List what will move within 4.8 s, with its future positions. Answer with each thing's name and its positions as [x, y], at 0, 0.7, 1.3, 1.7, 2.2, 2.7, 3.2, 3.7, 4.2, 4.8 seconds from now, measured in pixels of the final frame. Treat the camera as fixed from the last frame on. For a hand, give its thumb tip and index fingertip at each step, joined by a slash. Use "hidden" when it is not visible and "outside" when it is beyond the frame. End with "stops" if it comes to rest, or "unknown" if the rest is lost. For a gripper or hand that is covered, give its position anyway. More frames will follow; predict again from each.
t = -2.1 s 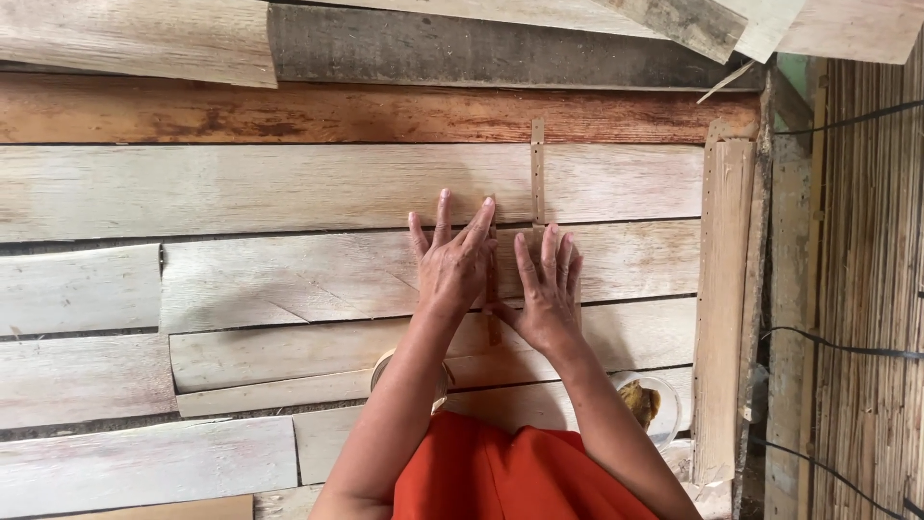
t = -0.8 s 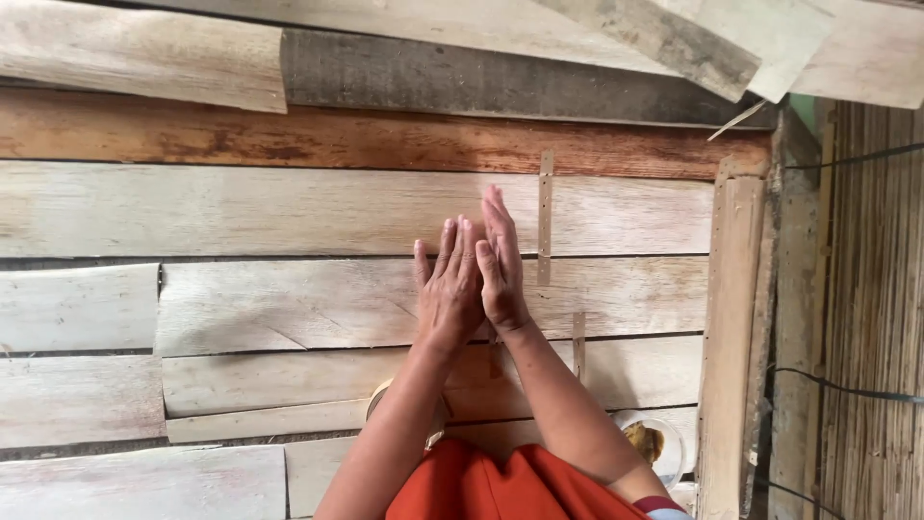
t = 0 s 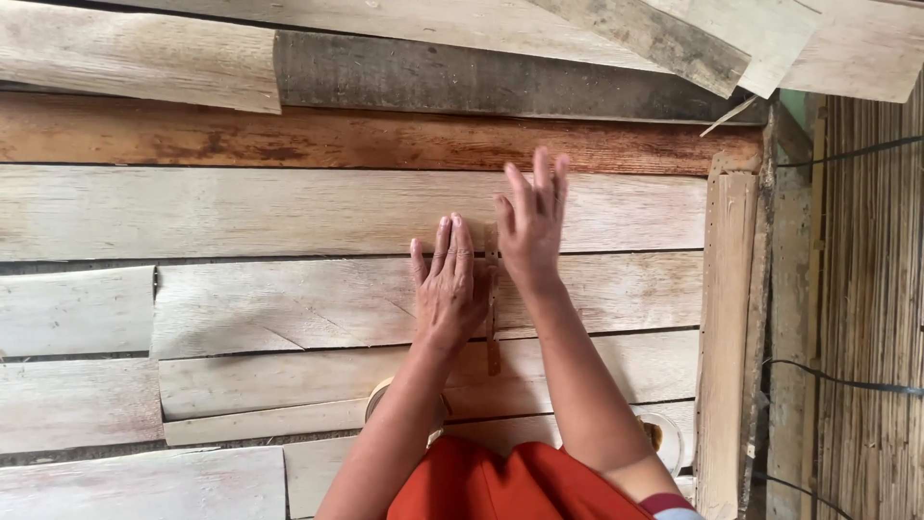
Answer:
roll of brown paper tape: [404, 410] [404, 410] [404, 410] [417, 428] outside outside outside outside outside outside
left hand: [490, 274]/[461, 220] [462, 282]/[448, 215] [385, 379]/[387, 353] [404, 434]/[380, 410] outside/[420, 493] outside outside outside/[489, 502] outside outside
right hand: [495, 197]/[505, 166] [489, 171]/[486, 146] [452, 394]/[455, 377] [437, 430]/[448, 395] outside/[482, 488] outside outside outside outside [583, 507]/[565, 464]

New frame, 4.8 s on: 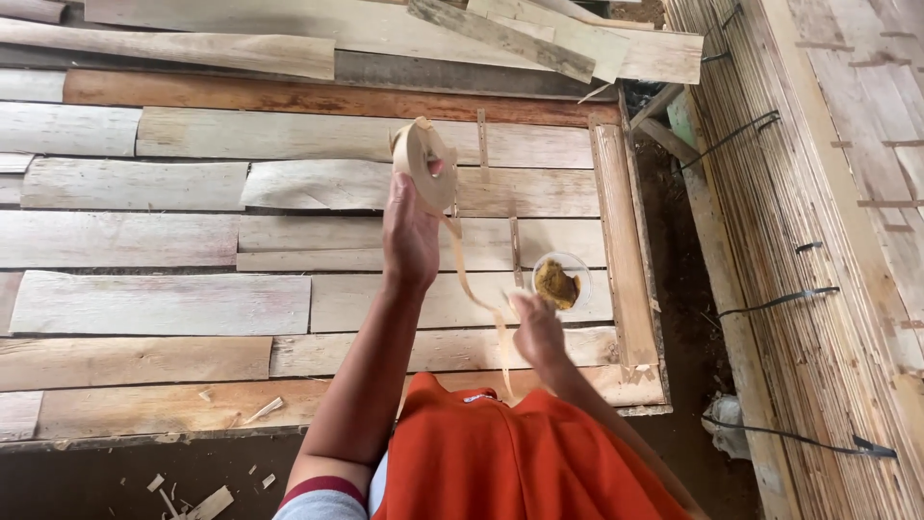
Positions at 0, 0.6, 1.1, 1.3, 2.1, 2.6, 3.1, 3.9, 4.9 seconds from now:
roll of brown paper tape: [426, 166] [434, 183] [481, 210] [485, 226] [457, 257] [169, 285] [131, 299] stops
clear plastic tub with sponge: [560, 282] [560, 282] [560, 282] [560, 282] [471, 296] [265, 295] [187, 295] [196, 293] [196, 293]
long strip of perforated brown tape: [484, 306] [499, 320] [521, 349] [516, 362] [500, 351] [441, 375] [297, 354] [260, 270] [138, 365]
left hand: [399, 176]/[409, 146] [417, 193]/[416, 158] [469, 228]/[458, 200] [459, 234]/[462, 217] [418, 244]/[428, 241] [103, 286]/[119, 283] [86, 274]/[69, 265] [184, 320]/[191, 334] outside/[7, 328]
right hand: [526, 327]/[512, 301] [483, 312]/[487, 321] [484, 270]/[489, 261] [493, 286]/[494, 288] [502, 284]/[508, 275] [280, 293]/[288, 283] [184, 256]/[189, 255] [331, 209]/[357, 202] [203, 352]/[203, 297]

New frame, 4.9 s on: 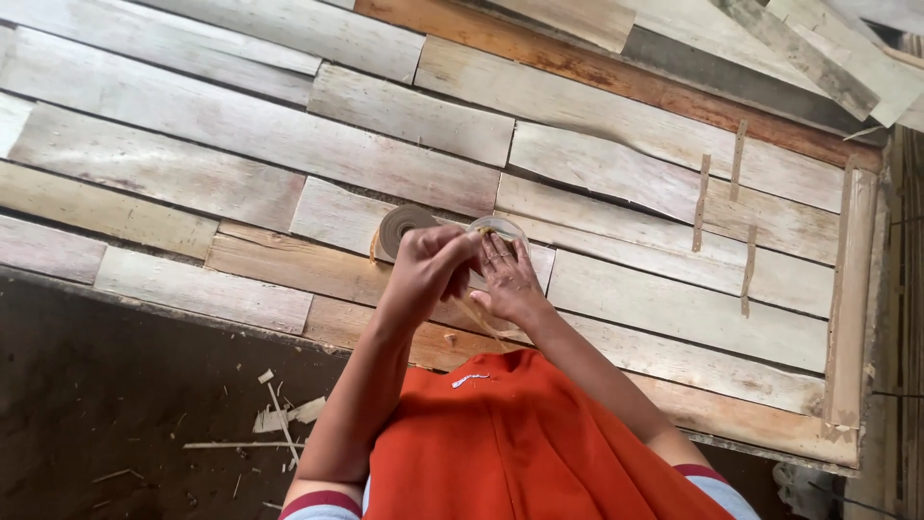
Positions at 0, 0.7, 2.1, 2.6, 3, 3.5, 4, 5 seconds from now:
long strip of perforated brown tape: [479, 311] [566, 324] [540, 402] [547, 357] stops
left hand: [478, 238]/[484, 267] [584, 344]/[587, 298] [556, 357]/[556, 364] [592, 251]/[584, 242] [563, 250]/[564, 242] [557, 238]/[558, 236] [552, 236]/[549, 228] [553, 257]/[564, 239]
right hand: [469, 300]/[478, 248] [615, 249]/[608, 216] [623, 320]/[614, 324] [577, 301]/[567, 308] [552, 300]/[543, 305] [550, 289]/[539, 299] [547, 286]/[538, 296] [548, 303]/[539, 312]

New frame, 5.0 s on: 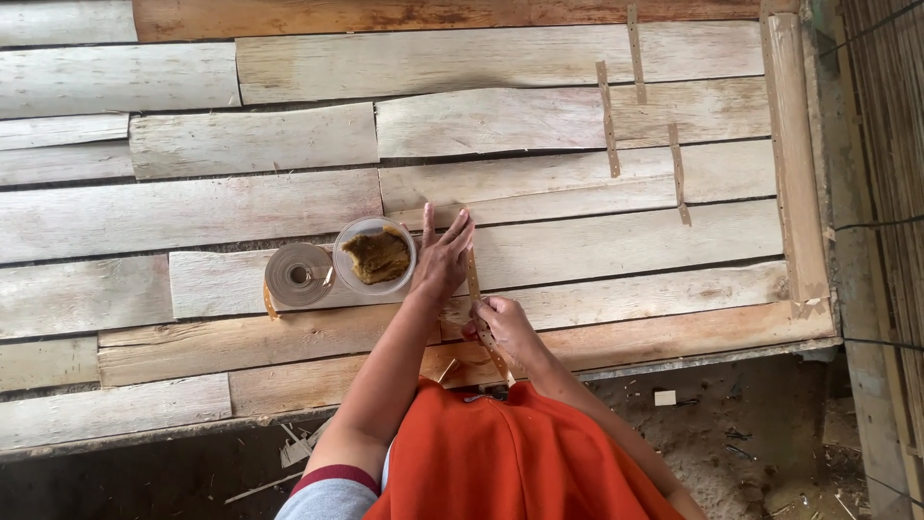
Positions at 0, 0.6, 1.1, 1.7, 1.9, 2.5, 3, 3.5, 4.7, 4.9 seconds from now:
long strip of perforated brown tape: [491, 351] [484, 354] [478, 357] [475, 356] [476, 357] [466, 356] [492, 334] stops
left hand: [468, 245]/[473, 222] [474, 259]/[475, 222] [477, 268]/[476, 243] [482, 290]/[478, 243] [484, 302]/[477, 245] [466, 304]/[478, 246] [484, 309]/[475, 243] [486, 310]/[476, 242] [487, 308]/[463, 233] [488, 310]/[464, 234]
right hand: [472, 301]/[467, 313] [469, 308]/[469, 323] [462, 306]/[460, 323] [470, 309]/[468, 320] [471, 308]/[471, 315] [475, 304]/[474, 298] [469, 238]/[489, 207] [466, 212]/[497, 204] [473, 267]/[499, 243] [466, 238]/[499, 220]

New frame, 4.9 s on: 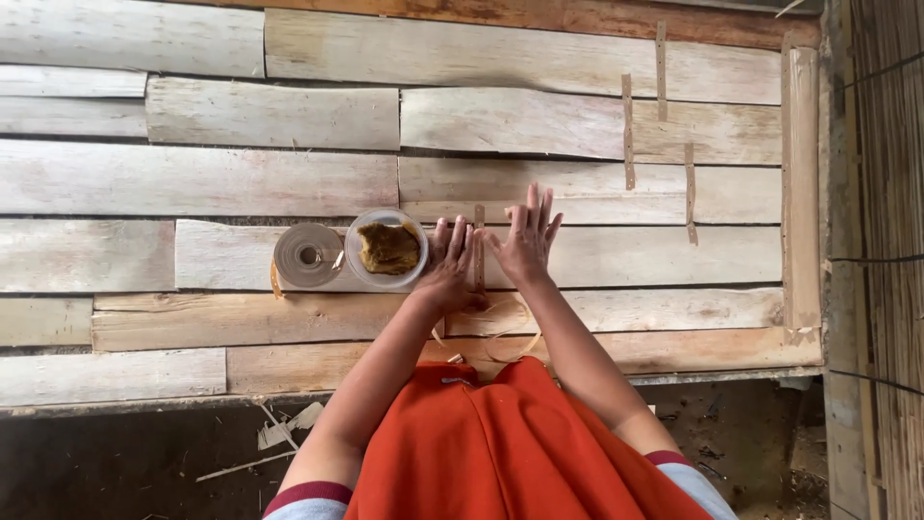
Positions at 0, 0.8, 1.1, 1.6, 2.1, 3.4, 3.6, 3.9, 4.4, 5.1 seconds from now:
long strip of perforated brown tape: [494, 325] [494, 325] [494, 325] [494, 325] [491, 321] [355, 331] [356, 341] [360, 337] [446, 355] [471, 354]
left hand: [491, 306]/[474, 228] [488, 307]/[477, 227] [490, 278]/[487, 240] [476, 281]/[488, 236] [489, 313]/[501, 293] [321, 265]/[331, 286] [310, 284]/[320, 306] [282, 319]/[314, 327] [423, 423]/[430, 372] [426, 382]/[446, 356]
right hand: [475, 232]/[509, 218] [470, 253]/[502, 224] [482, 277]/[498, 254] [488, 307]/[500, 283] [525, 277]/[522, 261] [363, 291]/[328, 246] [372, 286]/[334, 244] [374, 293]/[334, 245] [470, 280]/[483, 247] [472, 303]/[488, 268]

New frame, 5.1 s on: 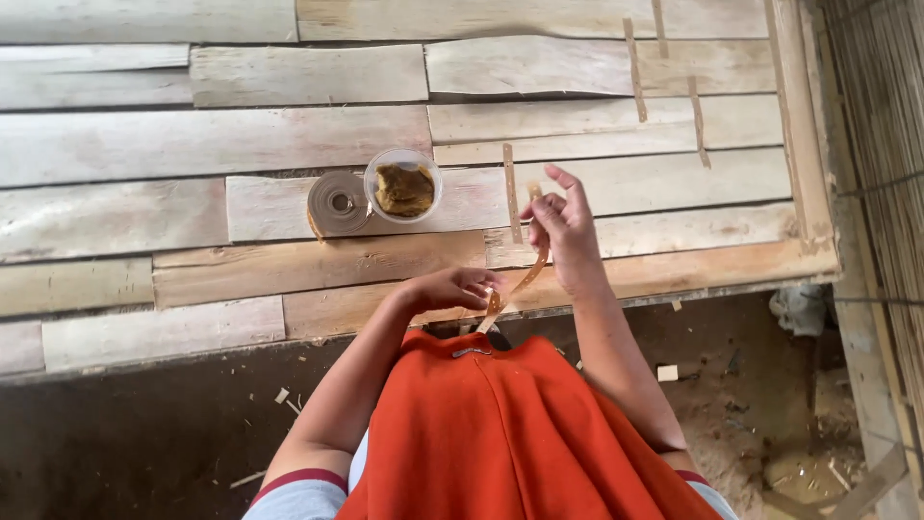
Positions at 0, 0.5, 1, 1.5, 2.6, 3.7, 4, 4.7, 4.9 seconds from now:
long strip of perforated brown tape: [525, 277] [548, 268] [500, 287] [503, 289] [490, 262] [482, 269] [482, 290] [483, 299] [484, 301]
left hand: [488, 305]/[501, 284] [485, 337]/[495, 336] [483, 275]/[499, 270] [485, 278]/[504, 255] [496, 221]/[500, 214] [475, 215]/[487, 215] [488, 237]/[492, 218] [489, 255]/[490, 220] [492, 268]/[490, 221]
right hand: [537, 201]/[545, 173] [553, 208]/[570, 167] [520, 262]/[525, 249] [522, 259]/[528, 247] [495, 267]/[495, 271] [487, 260]/[488, 270] [485, 267]/[487, 273] [486, 272]/[488, 285] [484, 272]/[487, 284]

